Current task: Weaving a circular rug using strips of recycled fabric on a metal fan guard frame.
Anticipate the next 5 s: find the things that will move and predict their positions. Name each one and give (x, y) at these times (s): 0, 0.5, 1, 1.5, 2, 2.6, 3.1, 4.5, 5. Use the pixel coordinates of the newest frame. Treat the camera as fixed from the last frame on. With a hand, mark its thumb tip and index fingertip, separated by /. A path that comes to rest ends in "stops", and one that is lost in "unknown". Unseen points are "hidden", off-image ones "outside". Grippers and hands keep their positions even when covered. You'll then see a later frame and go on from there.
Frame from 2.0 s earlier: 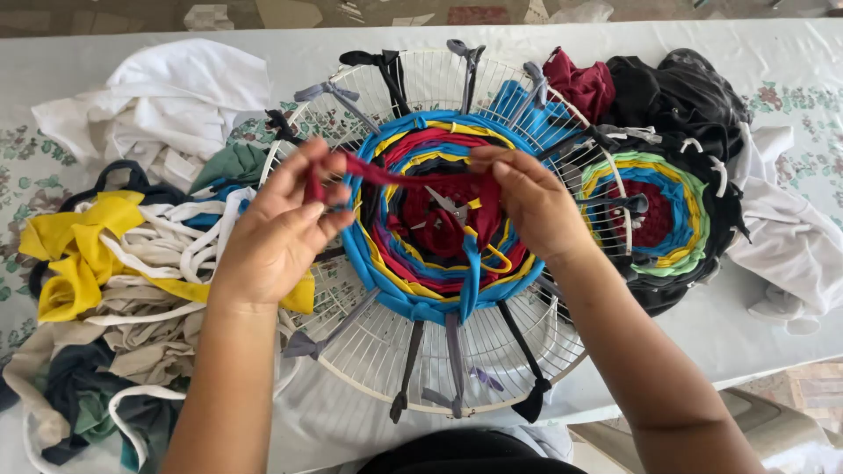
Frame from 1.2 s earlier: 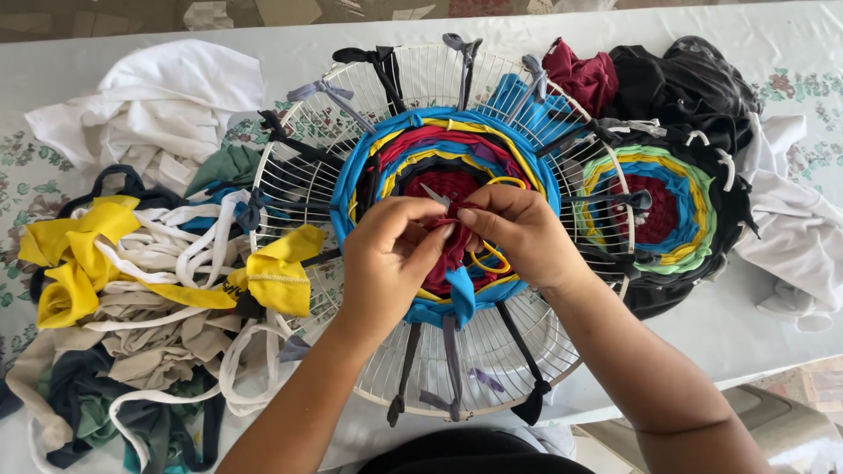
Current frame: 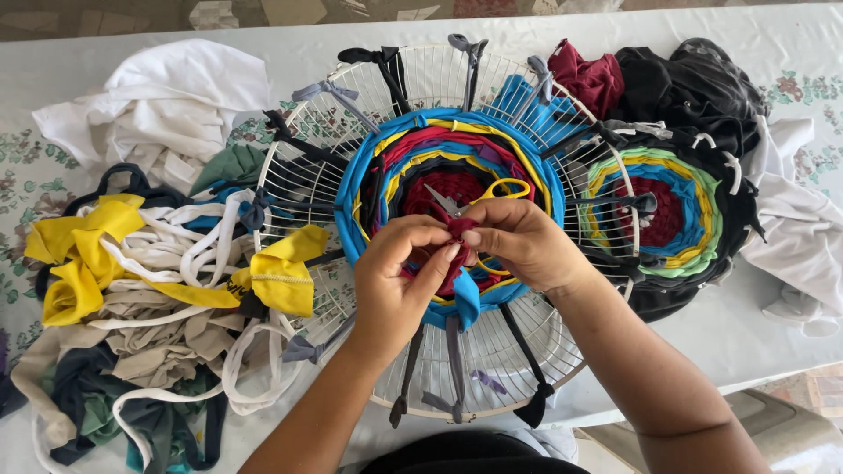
maroon fabric strip: (456, 245) (450, 256) (445, 260) (440, 262) (456, 256) (443, 263) (463, 244) (494, 193) (495, 238)
left hand: (451, 247)/(443, 237) (443, 257)/(437, 248) (437, 265)/(437, 245) (432, 269)/(428, 254) (443, 274)/(441, 266) (428, 260)/(432, 245) (448, 279)/(450, 265) (422, 246)/(421, 239) (441, 266)/(435, 256)
right hand: (471, 236)/(459, 231) (465, 245)/(460, 237) (457, 275)/(465, 258) (448, 290)/(454, 275) (487, 223)/(481, 222) (461, 270)/(458, 252) (498, 202)/(493, 214) (586, 125)/(565, 159) (512, 195)/(502, 180)

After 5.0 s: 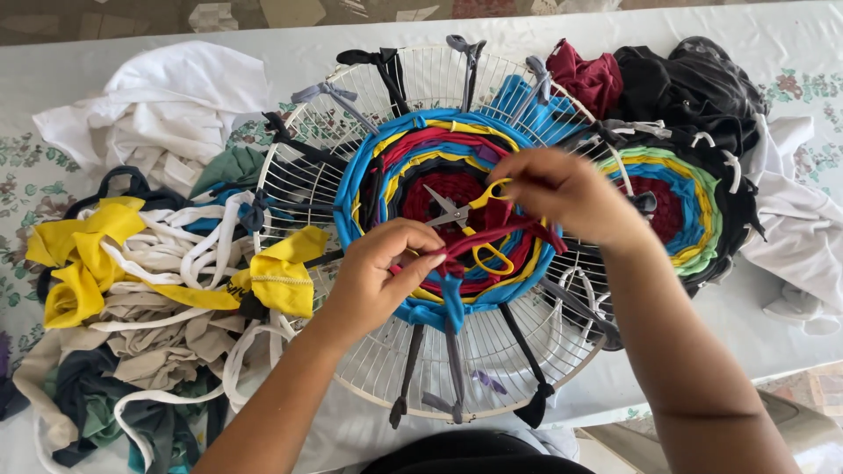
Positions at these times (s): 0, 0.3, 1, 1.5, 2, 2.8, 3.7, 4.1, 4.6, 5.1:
maroon fabric strip: (494, 234) (462, 259) (492, 260) (537, 262) (525, 256) (503, 257) (495, 273) (486, 280) (490, 286) (500, 267)
left hand: (440, 263)/(434, 253) (458, 252)/(451, 243) (480, 285)/(467, 264) (474, 292)/(465, 285) (467, 279)/(451, 270) (470, 282)/(470, 283) (465, 280)/(455, 266) (441, 263)/(451, 268) (438, 262)/(444, 263) (467, 280)/(466, 267)
right hand: (510, 191)/(501, 176) (469, 268)/(454, 249) (490, 246)/(489, 238) (528, 235)/(513, 226) (520, 215)/(500, 220) (511, 187)/(505, 204) (476, 285)/(476, 265) (481, 284)/(473, 269) (468, 276)/(471, 249) (489, 231)/(486, 250)

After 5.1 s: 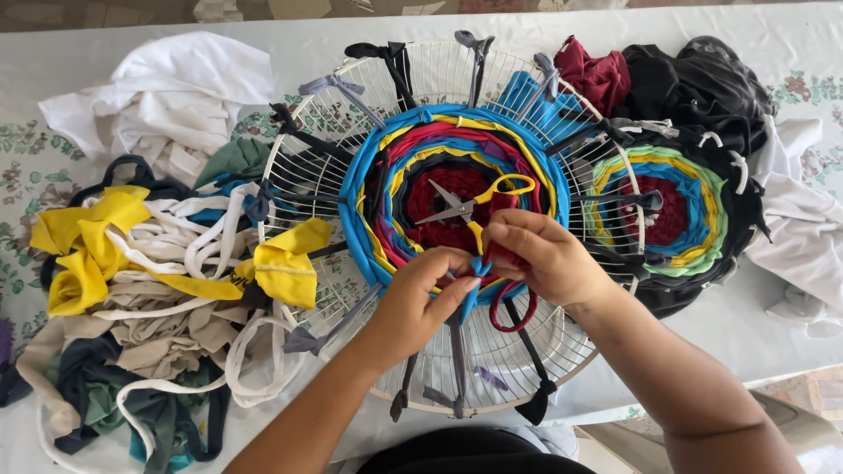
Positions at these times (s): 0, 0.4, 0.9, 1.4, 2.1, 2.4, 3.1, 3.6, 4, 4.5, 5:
maroon fabric strip: (507, 269) (503, 265) (497, 262) (504, 273) (509, 254) (497, 275) (482, 283) (479, 282) (479, 280) stops
left hand: (475, 281)/(473, 269) (465, 284)/(463, 269) (441, 260)/(444, 259) (453, 256)/(461, 234) (531, 319)/(538, 300) (401, 321)/(418, 292) (444, 332)/(445, 308) (359, 269)/(379, 254) (359, 293)/(360, 290) (425, 320)/(423, 315) (445, 344)/(440, 326)
right hand: (497, 232)/(493, 251) (480, 282)/(480, 266) (506, 308)/(481, 246) (555, 277)/(531, 261) (515, 325)/(487, 280) (515, 320)/(498, 316) (484, 340)/(480, 323) (482, 333)/(487, 318) (487, 324)/(468, 312) (510, 307)/(477, 293) (517, 310)/(501, 298)

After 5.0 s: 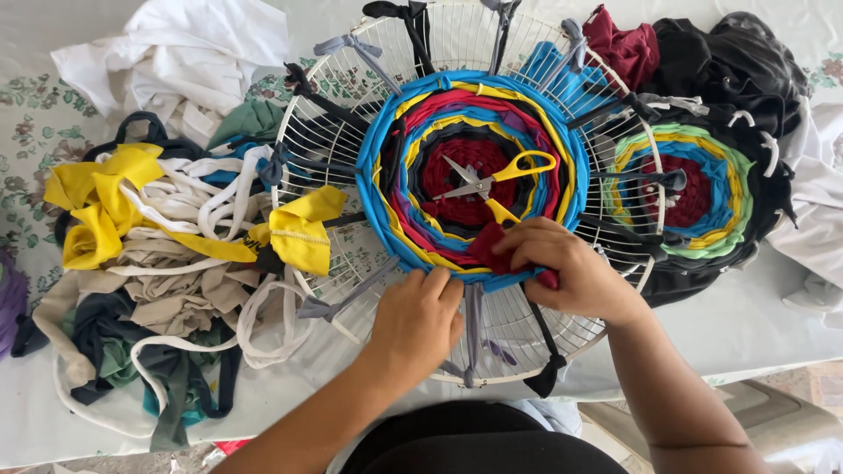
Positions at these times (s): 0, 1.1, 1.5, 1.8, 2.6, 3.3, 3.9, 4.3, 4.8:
white wire fan guard with woven rug: (470, 186) (474, 180) (473, 178) (464, 170) stops
maroon fabric strip: (498, 248) (519, 283) (504, 309) (480, 297) (504, 291) (493, 284) (532, 300) (539, 309) (534, 308)
yellow-handled scissors: (487, 186) (487, 191) (483, 194) (473, 181) (469, 185) stops
left hand: (456, 316)/(453, 297) (521, 320)/(506, 237) (490, 336)/(511, 302) (462, 302)/(459, 293) (456, 308)/(462, 276) (441, 304)/(450, 286) (507, 325)/(517, 244) (519, 313)/(534, 241) (514, 318)/(519, 298)
right hand: (533, 284)/(517, 271) (516, 300)/(514, 260) (525, 290)/(517, 286) (505, 327)/(480, 275) (535, 285)/(511, 273) (510, 295)/(509, 282) (524, 320)/(513, 304) (541, 300)/(529, 287) (544, 274)/(532, 263)

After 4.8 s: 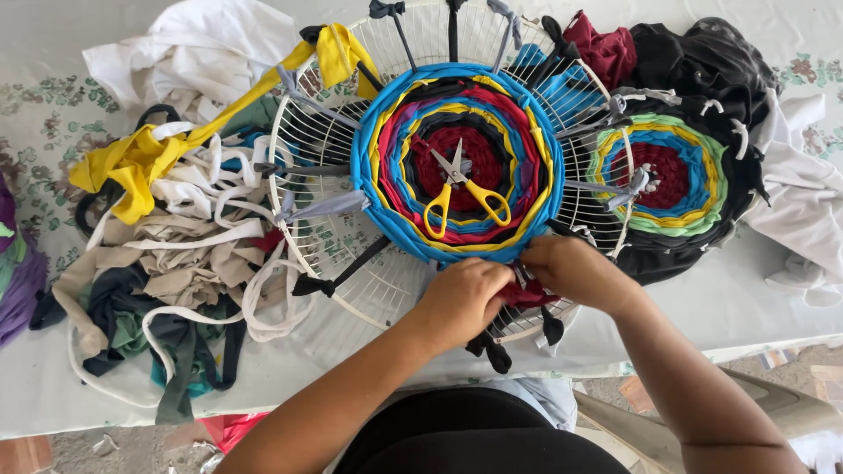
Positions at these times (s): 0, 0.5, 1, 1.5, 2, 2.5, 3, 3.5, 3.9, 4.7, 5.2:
white wire fan guard with woven rug: (453, 165) (451, 164) (450, 165) (452, 163) (449, 169) (451, 168) (454, 169) (455, 175) (450, 179) (448, 176) (452, 201)
maroon fabric strip: (523, 292) (522, 293) (532, 247) (521, 271) (490, 273) (511, 276) (517, 258) (508, 271) (521, 283) (510, 280) (548, 260)
yellow fabric strip: (146, 158) (146, 158) (146, 158) (146, 158) (146, 158) (146, 158) (146, 158) (146, 158) (146, 158) (146, 158) (176, 114)
yellow-handled scissors: (456, 180) (451, 179) (450, 178) (450, 178) (449, 182) (452, 181) (452, 182) (446, 181) (442, 185) (441, 185) (460, 207)
left hand: (503, 300)/(507, 281) (503, 297)/(498, 289) (488, 293)/(490, 284) (477, 291)/(479, 284) (458, 274)/(459, 260) (472, 283)/(467, 273) (497, 318)/(501, 316) (449, 307)/(449, 295) (536, 307)/(531, 271) (504, 290)/(509, 270) (339, 104)/(346, 75)
right hand: (533, 262)/(522, 252) (519, 292)/(514, 274) (552, 234)/(536, 224) (526, 287)/(508, 270) (532, 269)/(505, 264) (536, 282)/(545, 278) (531, 242)/(520, 235) (530, 279)/(510, 275) (525, 275)/(518, 266) (529, 286)/(513, 275) (569, 236)/(554, 227)

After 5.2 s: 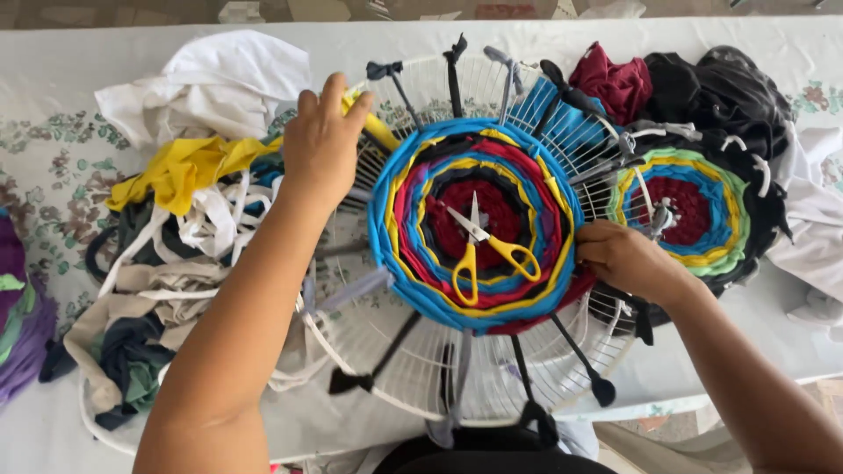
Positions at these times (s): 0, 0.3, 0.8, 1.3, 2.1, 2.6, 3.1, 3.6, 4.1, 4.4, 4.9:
white wire fan guard with woven rug: (472, 232) (467, 226) (477, 223) (483, 217) (480, 222) (461, 222) (455, 220) (460, 218) (463, 222) (457, 220) (450, 215)
maroon fabric strip: (569, 294) (568, 286) (576, 293) (534, 320) (580, 303) (535, 337) (437, 318) (495, 327) (540, 305) (546, 333) (509, 339)
yellow fabric strip: (204, 161) (240, 119) (238, 144) stops
yellow-handled scissors: (479, 238) (478, 233) (484, 233) (476, 230) (474, 229) (451, 229) (441, 222) (446, 215) (449, 217) (441, 216) (438, 208)
left hand: (360, 135)/(369, 107) (251, 52)/(257, 46) (471, 320)/(493, 300) (442, 317)/(442, 316) (583, 328)/(579, 263) (512, 328)/(509, 328) (488, 349)/(494, 322) (434, 345)/(429, 340) (553, 362)/(544, 275) (525, 359)/(540, 338) (485, 338)/(477, 339)
right hand: (590, 269)/(576, 260) (582, 262)/(574, 253) (597, 294)/(572, 272) (574, 329)/(568, 327) (589, 287)/(589, 283) (554, 345)/(517, 304) (529, 328)/(519, 320) (517, 335)/(526, 323) (523, 311)/(519, 292) (571, 279)/(549, 277) (524, 361)/(496, 327)

